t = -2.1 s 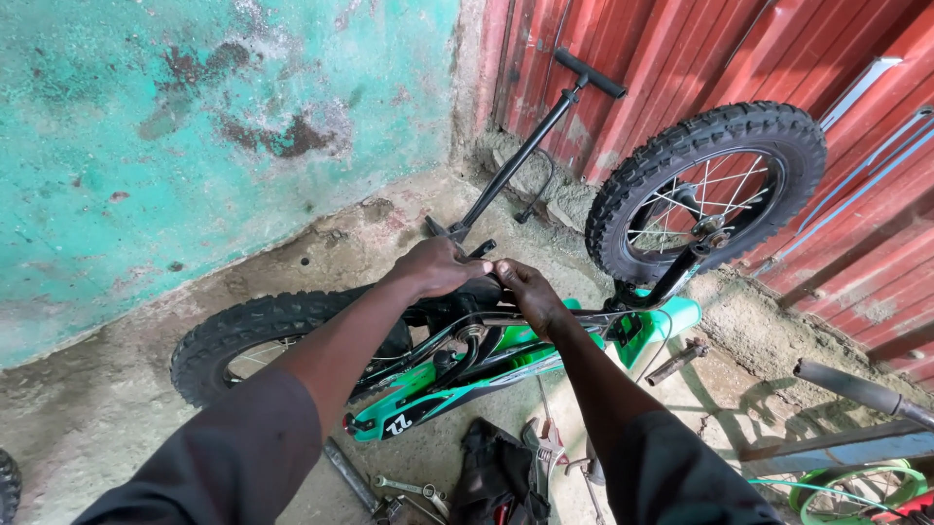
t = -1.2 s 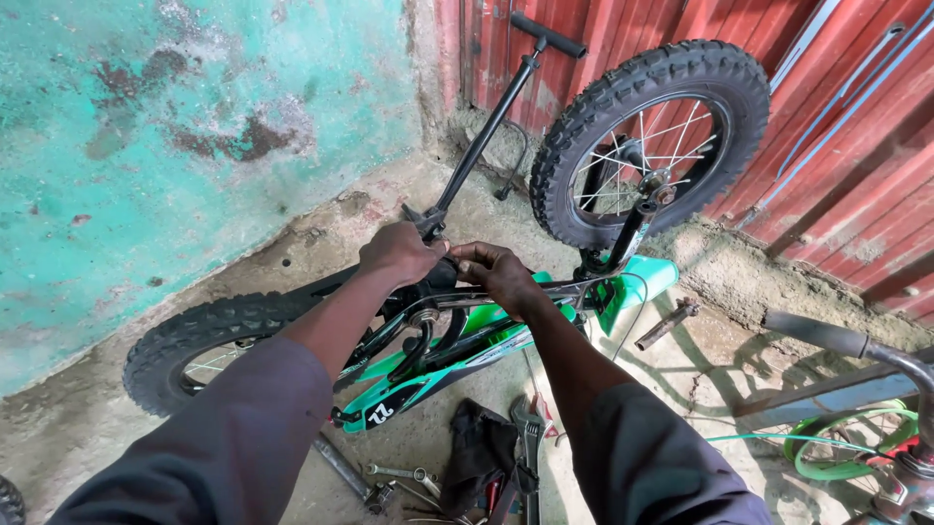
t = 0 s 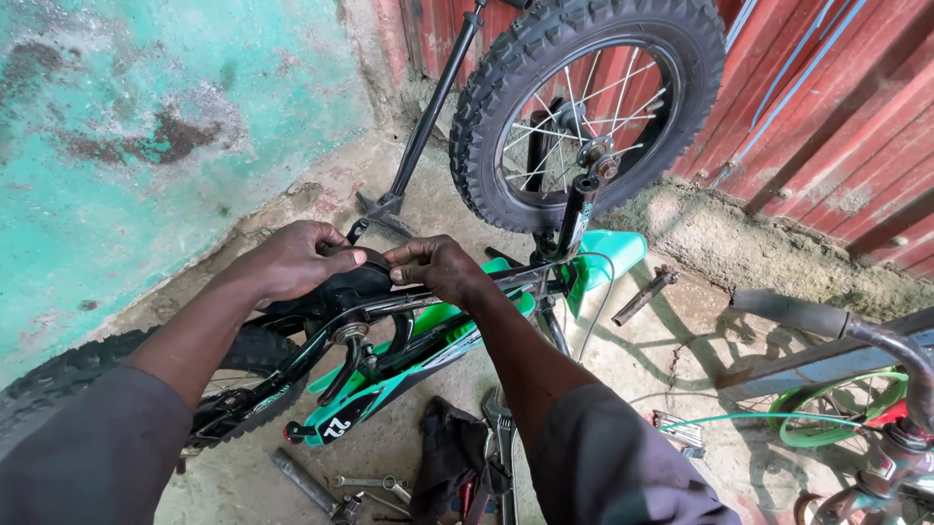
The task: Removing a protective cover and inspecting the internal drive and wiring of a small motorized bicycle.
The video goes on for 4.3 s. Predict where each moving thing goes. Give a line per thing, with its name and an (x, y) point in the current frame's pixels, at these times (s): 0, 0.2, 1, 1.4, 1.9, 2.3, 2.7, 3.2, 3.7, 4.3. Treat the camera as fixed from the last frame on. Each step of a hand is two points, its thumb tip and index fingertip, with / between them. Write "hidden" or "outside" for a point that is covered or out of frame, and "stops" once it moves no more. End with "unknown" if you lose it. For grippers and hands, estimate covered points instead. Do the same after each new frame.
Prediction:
left hand: (354, 257)/(348, 259) (355, 255)/(347, 257) (370, 288)/(351, 250) (333, 310)/(326, 278) (302, 296)/(299, 272) (250, 299)/(261, 287) (249, 320)/(265, 299) (272, 312)/(285, 291) (329, 263)/(324, 264) (373, 418)/(377, 423)
right hand: (395, 277)/(386, 257) (388, 289)/(384, 259) (391, 193)/(371, 218) (396, 232)/(394, 248) (394, 242)/(400, 252) (374, 262)/(375, 258) (363, 252)/(360, 254) (349, 237)/(364, 268) (346, 254)/(377, 265) (364, 285)/(363, 263)

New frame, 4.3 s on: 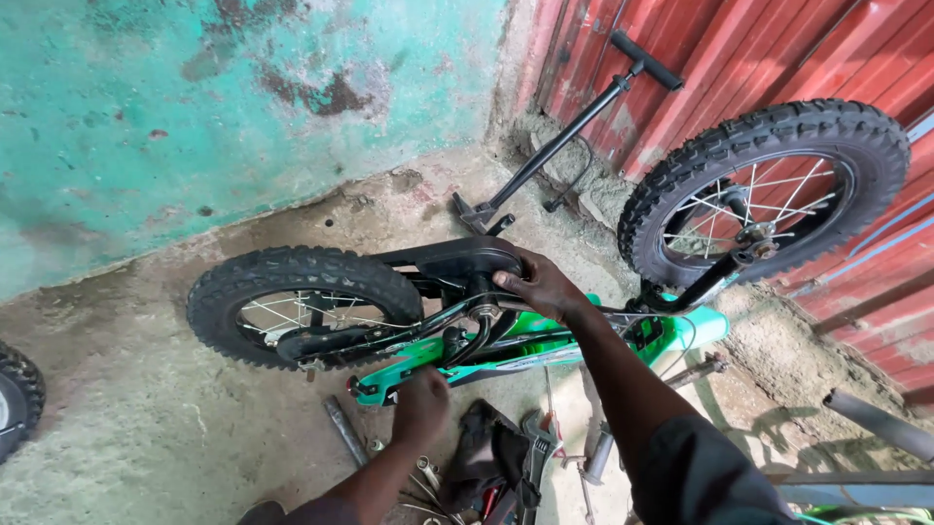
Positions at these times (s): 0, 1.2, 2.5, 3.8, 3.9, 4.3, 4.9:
left hand: (445, 398)/(448, 404) (467, 327)/(458, 306) (473, 347)/(472, 348) (447, 320)/(445, 309) (448, 323)/(446, 311) (442, 321)/(447, 311) (461, 415)/(445, 399)
right hand: (497, 277)/(492, 257) (497, 313)/(496, 270) (490, 266)/(501, 262) (493, 261)/(499, 253) (483, 265)/(496, 241) (426, 272)/(442, 246) (463, 281)/(468, 231)

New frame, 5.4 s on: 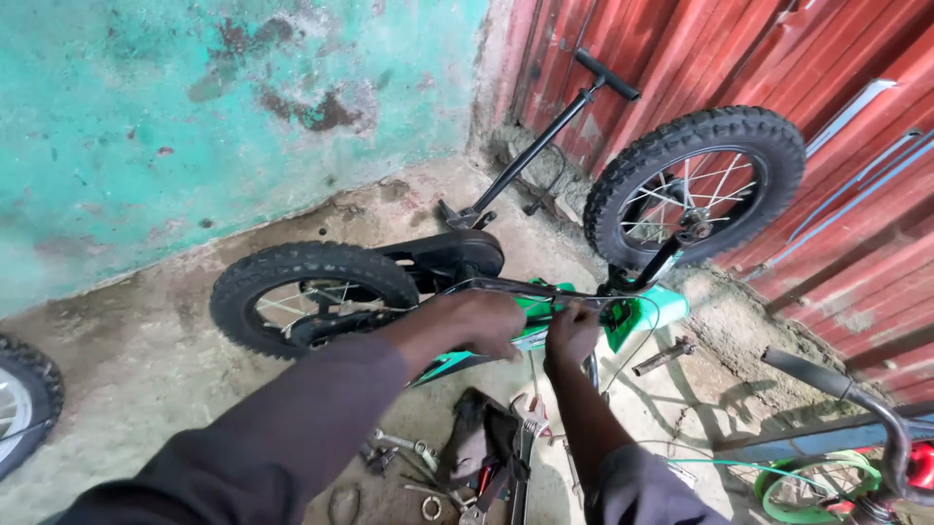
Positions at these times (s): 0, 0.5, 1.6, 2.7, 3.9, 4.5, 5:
small green and black bicycle: (504, 298) (496, 295) (489, 302) (494, 296) (448, 277) (420, 253) (441, 267)
left hand: (514, 356)/(489, 351) (454, 257)/(436, 236) (433, 243)/(423, 261) (458, 229)/(423, 250) (419, 215)/(451, 240) (359, 205)/(360, 233) (374, 215)/(383, 257)
right hand: (564, 300)/(558, 309) (523, 296)/(504, 306) (533, 283)/(528, 285) (534, 280)/(530, 284) (448, 214)/(446, 237) (379, 225)/(389, 228) (406, 273)/(401, 268)

